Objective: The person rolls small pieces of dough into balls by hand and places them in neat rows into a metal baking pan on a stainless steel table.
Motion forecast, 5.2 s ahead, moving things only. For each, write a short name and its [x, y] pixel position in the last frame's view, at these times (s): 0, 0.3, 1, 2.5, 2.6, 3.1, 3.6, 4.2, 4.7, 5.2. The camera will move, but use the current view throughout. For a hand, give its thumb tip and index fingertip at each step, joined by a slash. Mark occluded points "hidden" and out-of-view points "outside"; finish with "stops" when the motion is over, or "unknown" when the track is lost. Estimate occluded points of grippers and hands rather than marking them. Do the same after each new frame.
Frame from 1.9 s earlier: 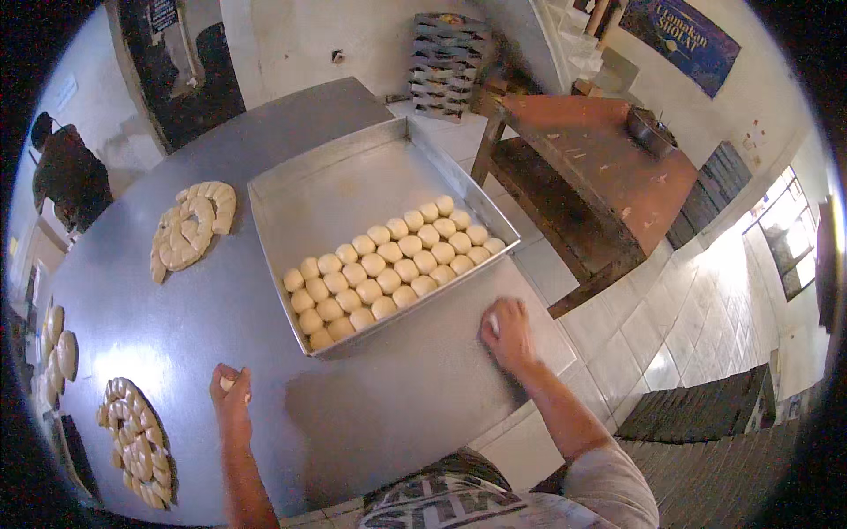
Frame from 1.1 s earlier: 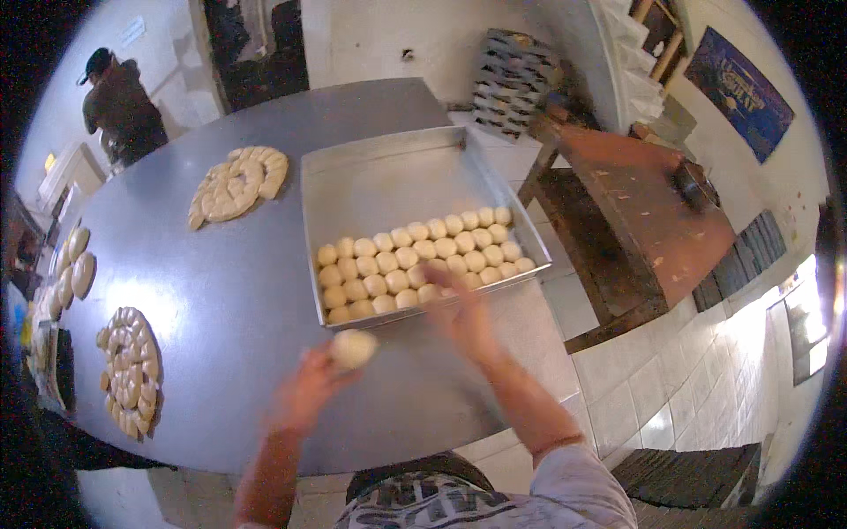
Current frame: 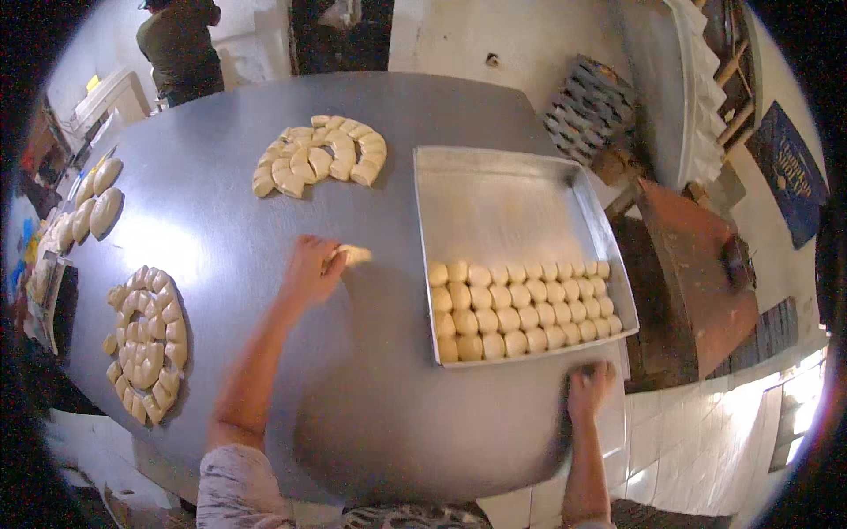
small dough ball: [588, 374] [584, 379] [433, 252] stops
small dough ball: [352, 254] [349, 358] [353, 410] [585, 405] [616, 368] [459, 403] [524, 429] [589, 378] [564, 391] [446, 248]
small dough ball: hidden hidden hidden hidden hidden hidden [264, 193] [322, 237] [371, 404] [341, 411]
small dough ball: hidden hidden hidden hidden hidden hidden hidden [309, 247] [353, 417] [319, 431]
small dough ball: hidden hidden hidden hidden hidden hidden hidden [344, 248] [452, 401] [452, 401]
small dough ball: hidden hidden hidden hidden hidden hidden hidden [331, 277] [444, 432] [444, 432]
small dough ball: hidden hidden hidden hidden hidden hidden hidden [322, 258] [419, 419] [419, 419]
left hand: [336, 255]/[332, 252] [341, 357]/[345, 344] [351, 426]/[347, 398] [394, 423]/[379, 414] [357, 414]/[343, 411] [442, 422]/[445, 400] [264, 190]/[248, 194] [324, 259]/[309, 235] [354, 414]/[343, 406] [345, 439]/[333, 413]
right hand: [577, 372]/[589, 368] [569, 376]/[578, 369] [456, 238]/[457, 225] [585, 407]/[589, 396] [617, 372]/[622, 358] [480, 396]/[479, 370] [516, 426]/[530, 409] [572, 376]/[582, 373] [568, 388]/[570, 375] [442, 268]/[442, 251]

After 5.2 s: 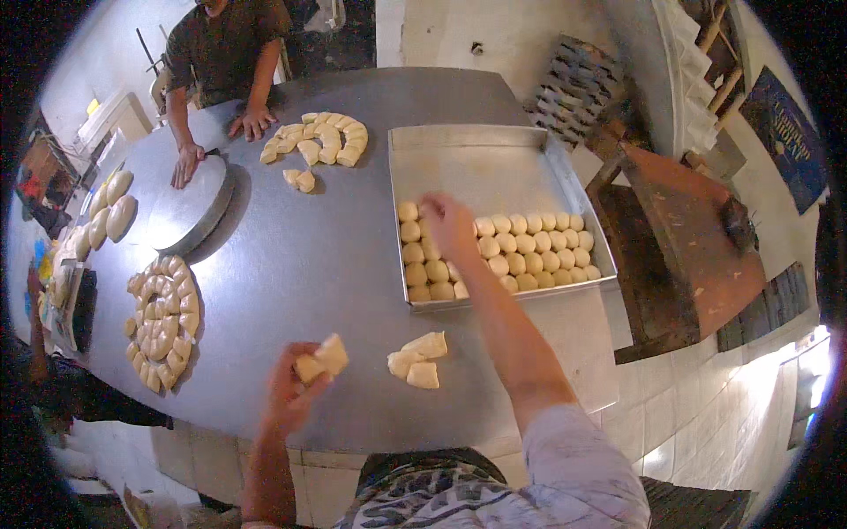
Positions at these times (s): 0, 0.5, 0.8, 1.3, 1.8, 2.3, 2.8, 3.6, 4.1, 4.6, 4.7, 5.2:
small dough ball: [332, 353] [564, 372] [541, 373] [566, 333] [458, 205] [449, 210] stops
small dough ball: [308, 368] [317, 338] [346, 364] [370, 368] [350, 346] [553, 374] [577, 307] [528, 178] [467, 208] stops
small dough ball: [430, 345] [430, 345] [430, 345] [430, 345] [430, 345] [430, 345] [428, 368] [373, 358] [538, 379] [571, 344] [569, 312] [586, 343]
small dough ball: [423, 376] [423, 376] [423, 376] [423, 376] [423, 376] [423, 376] [436, 390] [355, 375] [366, 355] [419, 376] [442, 384] [365, 362]
small dough ball: [401, 362] [401, 362] [401, 362] [401, 362] [401, 362] [401, 362] [404, 377] [338, 350] [341, 336] [388, 350] [414, 359] [333, 347]
left hand: [332, 376]/[322, 351] [344, 339]/[337, 336] [383, 376]/[373, 358] [391, 365]/[375, 366] [335, 340]/[345, 333] [409, 354]/[409, 341] [420, 392]/[413, 366] [348, 372]/[334, 340] [372, 356]/[357, 333] [411, 373]/[400, 349] [426, 381]/[419, 356] [355, 359]/[341, 341]
right hand: [420, 223]/[422, 210] [552, 361]/[557, 342] [536, 360]/[546, 349] [558, 339]/[567, 326] [486, 194]/[496, 180] [550, 370]/[561, 343] [560, 321]/[570, 314] [511, 200]/[517, 193] [523, 389]/[526, 365] [555, 342]/[567, 332] [552, 320]/[564, 313] [577, 338]/[586, 327]

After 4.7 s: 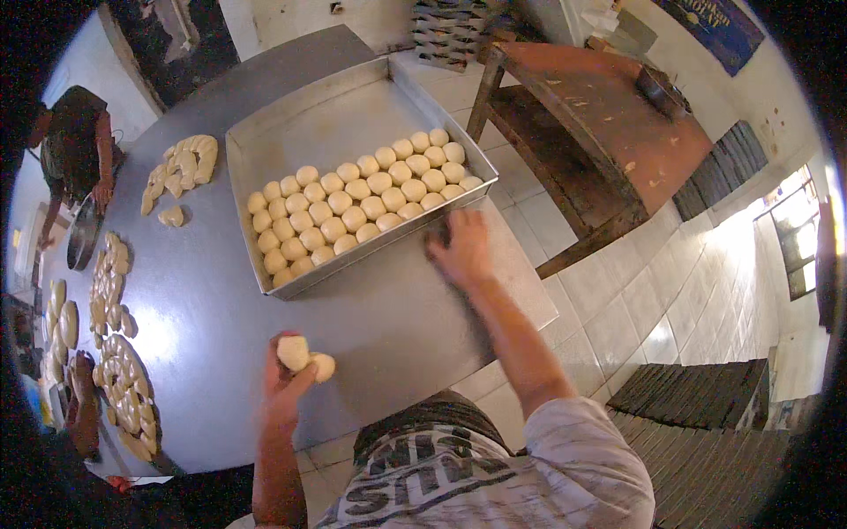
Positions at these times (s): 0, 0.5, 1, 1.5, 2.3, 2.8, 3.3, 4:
small dough ball: [450, 235] [481, 262] [318, 167] stops
small dough ball: [320, 366] [249, 371] [225, 354] [436, 297] [457, 292] [336, 154] stops
small dough ball: [292, 350] [224, 367] [200, 355] [262, 340] [271, 359] [250, 335] [449, 297] [459, 268]
small dough ball: [176, 217] [176, 217] [176, 217] [176, 217] [176, 217] [176, 217] [176, 217] [209, 331]
small dough ball: [165, 217] [165, 217] [165, 217] [165, 217] [165, 217] [165, 217] [165, 217] [196, 324]
left hand: [308, 369]/[292, 347] [241, 371]/[227, 360] [210, 357]/[202, 342] [262, 341]/[254, 330] [282, 356]/[274, 356] [222, 330]/[250, 324] [170, 227]/[158, 227] [197, 318]/[203, 309]
right hand: [431, 251]/[443, 239] [464, 261]/[471, 245] [290, 216]/[294, 194] [434, 279]/[435, 252] [450, 271]/[453, 259] [329, 151]/[333, 145] [433, 305]/[439, 277] [434, 282]/[442, 270]

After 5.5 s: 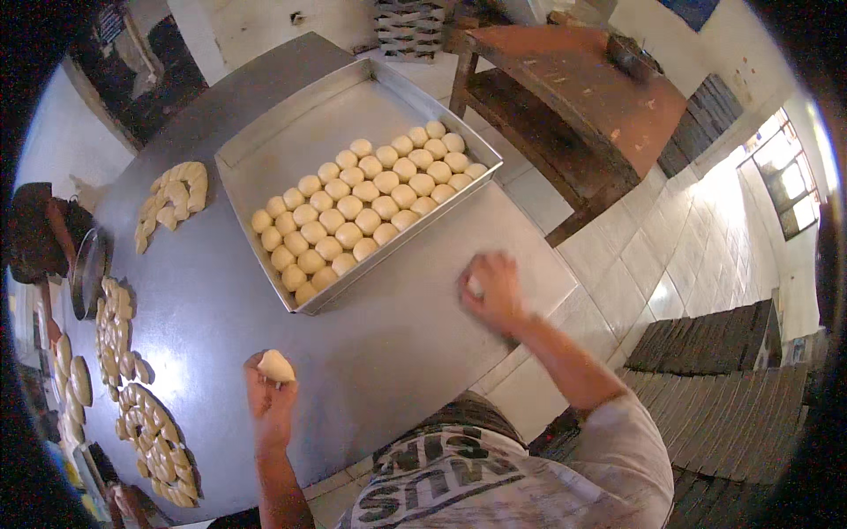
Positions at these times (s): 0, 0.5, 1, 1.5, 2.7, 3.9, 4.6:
small dough ball: [475, 284] [479, 262] [389, 132] [376, 139] stops
small dough ball: [275, 366] [308, 378] [310, 371] [461, 322] [475, 257] [392, 131] [392, 131]
small dough ball: hidden hidden hidden [181, 206] [228, 351] [330, 353] [427, 331]
small dough ball: hidden hidden hidden [165, 214] [200, 339] [272, 374] [308, 380]
small dough ball: hidden hidden hidden hidden [219, 339] [317, 370] [349, 387]
small dough ball: hidden hidden hidden hidden [210, 324] [294, 369] [317, 365]
left hand: [293, 371]/[279, 367] [325, 360]/[311, 364] [295, 363]/[297, 358] [190, 243]/[192, 248] [208, 342]/[191, 323] [298, 376]/[262, 362] [339, 390]/[332, 365]
right hand: [455, 293]/[459, 275] [476, 261]/[478, 245] [387, 132]/[387, 118] [448, 311]/[442, 288] [478, 254]/[482, 239] [374, 351]/[364, 320] [414, 323]/[421, 306]

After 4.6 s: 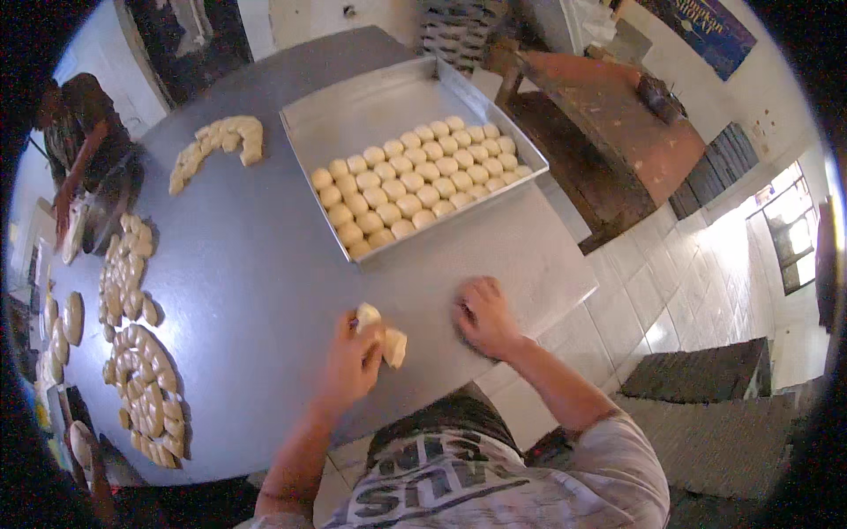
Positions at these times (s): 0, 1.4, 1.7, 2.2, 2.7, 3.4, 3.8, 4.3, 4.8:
small dough ball: [470, 307] [473, 121] stops
small dough ball: [357, 331] [415, 154] [471, 296] [445, 323] [498, 280] [547, 233] [489, 113] [485, 119] [485, 119]
small dough ball: [393, 348] [393, 348] [390, 345] [285, 335] [349, 358] [449, 262] [449, 262] [409, 302] [482, 304]
small dough ball: [369, 317] [392, 315] [369, 305] [254, 312] [348, 338] [391, 324] [391, 324] [392, 324] [228, 404]
left hand: [381, 349]/[379, 323] [426, 148]/[423, 137] [348, 321]/[341, 304] [260, 309]/[250, 303] [352, 356]/[337, 329] [470, 146]/[466, 142] [475, 144]/[471, 126] [381, 340]/[378, 319] [240, 395]/[237, 388]
right hand: [459, 297]/[468, 283] [506, 118]/[503, 116] [450, 302]/[449, 281] [453, 324]/[438, 306] [480, 285]/[488, 268] [549, 229]/[546, 212] [501, 98]/[504, 89] [418, 302]/[407, 271] [479, 293]/[477, 271]

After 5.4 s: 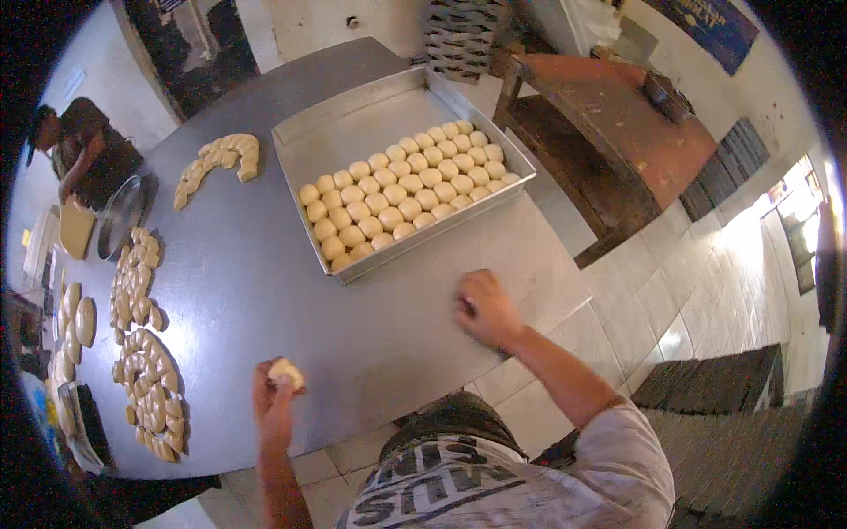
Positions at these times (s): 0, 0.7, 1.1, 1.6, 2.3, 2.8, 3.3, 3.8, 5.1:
small dough ball: [470, 304] [503, 233] [304, 177] stops
small dough ball: [285, 374] [269, 380] [265, 299] [479, 320] [502, 281] [435, 119] [319, 166] stops
small dough ball: [247, 173] [247, 173] [247, 173] [256, 169] [245, 243] [263, 403] [357, 336] [476, 318] [325, 155]
small dough piece: hidden hidden [252, 155] [252, 155] [243, 261] [235, 394] [325, 331] [336, 336] [304, 267]
left hand: [299, 373]/[293, 361] [289, 367]/[276, 369] [253, 299]/[266, 287] [259, 168]/[249, 166] [249, 254]/[243, 240] [252, 383]/[241, 375] [330, 330]/[328, 317] [353, 330]/[347, 329] [293, 256]/[328, 255]
right hand: [460, 289]/[467, 274] [501, 227]/[498, 212] [303, 166]/[305, 158] [472, 302]/[476, 284] [484, 284]/[491, 272] [446, 119]/[445, 104] [369, 327]/[354, 306] [462, 312]/[464, 292] [334, 255]/[330, 235]

